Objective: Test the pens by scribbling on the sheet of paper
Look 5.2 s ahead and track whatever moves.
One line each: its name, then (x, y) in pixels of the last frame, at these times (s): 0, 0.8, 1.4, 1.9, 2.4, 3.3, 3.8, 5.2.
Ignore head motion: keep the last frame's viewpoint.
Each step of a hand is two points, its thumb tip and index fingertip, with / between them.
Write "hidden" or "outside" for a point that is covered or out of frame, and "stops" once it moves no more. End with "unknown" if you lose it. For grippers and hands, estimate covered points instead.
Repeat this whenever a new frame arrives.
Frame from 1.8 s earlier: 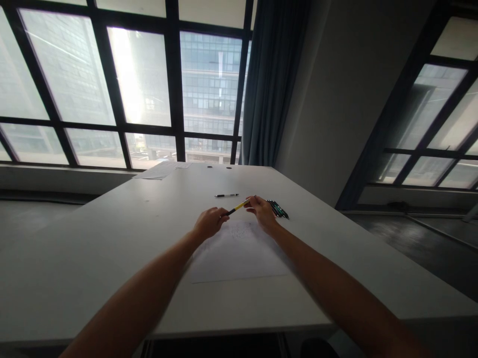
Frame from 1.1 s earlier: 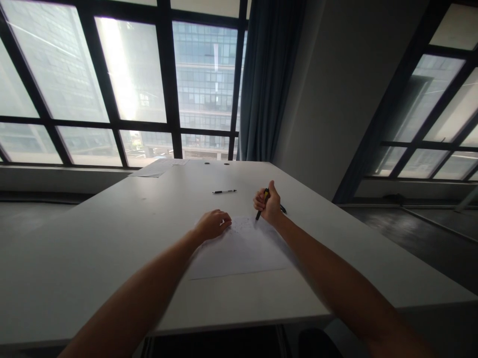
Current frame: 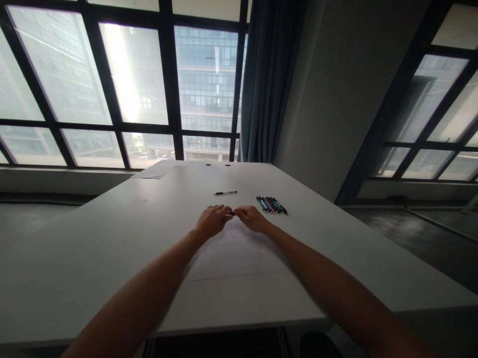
yellow pen with black grip: (230, 213) (228, 215) (228, 215) (227, 214) (226, 215) (224, 211) (225, 214) (211, 213)
right hand: (234, 209)/(236, 219) (238, 211)/(239, 222) (236, 211)/(238, 216) (237, 211)/(237, 213) (239, 214)/(237, 212) (246, 211)/(239, 211) (250, 213)/(242, 212) (237, 212)/(236, 213)

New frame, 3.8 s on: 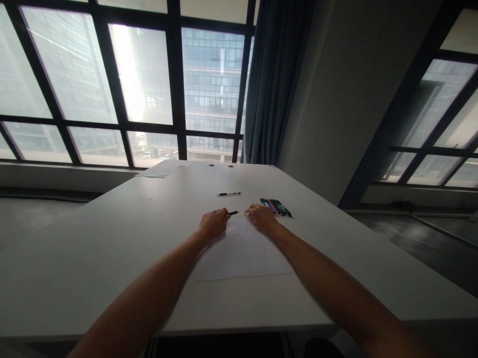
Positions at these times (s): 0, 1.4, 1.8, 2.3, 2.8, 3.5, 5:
yellow pen with black grip: (229, 215) (214, 214) (211, 214) (213, 215) (210, 215) (211, 215) (213, 219)
left hand: (229, 215)/(227, 217) (232, 215)/(230, 215) (231, 213)/(229, 209) (232, 214)/(232, 216) (229, 215)/(229, 213) (232, 217)/(231, 219) (211, 218)/(222, 212)
right hand: (253, 215)/(245, 213) (241, 214)/(240, 214) (243, 212)/(241, 211) (238, 214)/(237, 214) (247, 215)/(247, 216) (236, 217)/(235, 217) (253, 210)/(252, 213)

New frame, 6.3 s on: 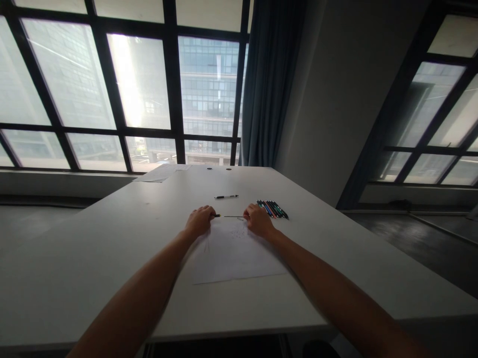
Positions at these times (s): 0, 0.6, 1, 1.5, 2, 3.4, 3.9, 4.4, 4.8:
yellow pen with black grip: (212, 216) (214, 216) (212, 204) (220, 214) (223, 215) stops
left hand: (212, 216)/(215, 215) (214, 216)/(217, 215) (214, 205)/(216, 200) (221, 215)/(223, 213) (224, 217)/(226, 215) (224, 218)/(228, 216) stops
right hand: (246, 215)/(246, 217) (242, 213)/(242, 214) (242, 218)/(242, 219) (243, 209)/(241, 211) (240, 212)/(238, 215) (243, 212)/(239, 202) (245, 214)/(242, 214) (238, 217)/(235, 216) (238, 217)/(234, 216)

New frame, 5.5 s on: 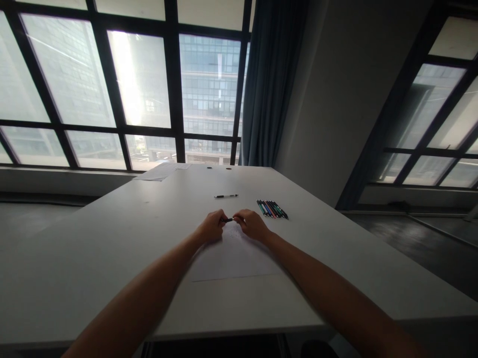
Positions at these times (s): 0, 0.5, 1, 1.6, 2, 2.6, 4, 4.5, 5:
yellow pen with black grip: (225, 221) (225, 222) (224, 221) (224, 221) (224, 220) (224, 221) (229, 218) (241, 221) (241, 220)
left hand: (222, 224)/(226, 222) (222, 224)/(226, 222) (222, 224)/(226, 222) (222, 224)/(226, 222) (223, 224)/(226, 223) (223, 224)/(227, 223) (230, 221)/(228, 226) (225, 235)/(221, 228) (224, 235)/(221, 228)
right hand: (235, 218)/(233, 220) (235, 220)/(234, 222) (235, 224)/(231, 217) (234, 221)/(231, 219) (232, 219)/(233, 219) (234, 219)/(236, 222) (236, 217)/(228, 213) (226, 234)/(238, 228) (227, 233)/(240, 227)

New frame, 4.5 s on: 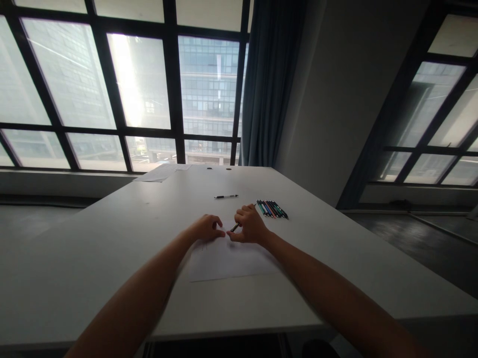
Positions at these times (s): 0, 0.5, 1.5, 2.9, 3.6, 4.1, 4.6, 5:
yellow pen with black grip: (241, 221) (242, 220) (264, 211) (241, 219) (239, 218) (288, 200) (284, 209) (284, 210)
left hand: (225, 235)/(222, 228) (225, 235)/(222, 228) (224, 234)/(223, 227) (235, 233)/(242, 225) (238, 234)/(244, 224) (221, 222)/(226, 220) (220, 224)/(222, 224) (219, 226)/(221, 227)
right hand: (226, 234)/(239, 228) (228, 233)/(240, 227) (249, 221)/(253, 222) (241, 211)/(238, 204) (238, 211)/(238, 202) (285, 203)/(285, 200) (277, 200)/(276, 197) (235, 199)/(233, 193)

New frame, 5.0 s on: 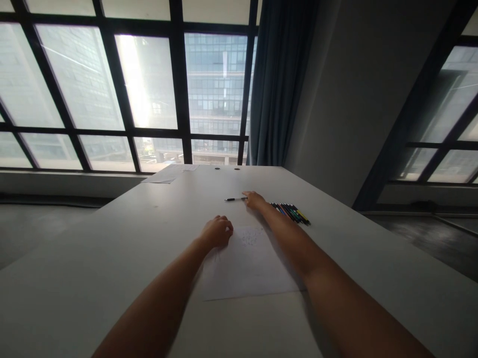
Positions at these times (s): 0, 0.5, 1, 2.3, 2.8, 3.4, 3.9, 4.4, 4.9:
clear pen with black grip: (237, 200) (243, 205) (241, 221) (247, 221) (244, 224) (242, 229) (241, 228) stops
left hand: (231, 232)/(233, 232) (231, 231)/(233, 232) (237, 211)/(239, 212) (236, 217)/(235, 215) (237, 220)/(237, 218) (241, 222)/(238, 225) stops
right hand: (246, 201)/(243, 195) (251, 207)/(249, 206) (239, 230)/(240, 218) (258, 218)/(256, 216) (256, 216)/(255, 223) (250, 223)/(250, 221) (251, 221)/(251, 221) (252, 219)/(252, 221) (255, 220)/(254, 219)

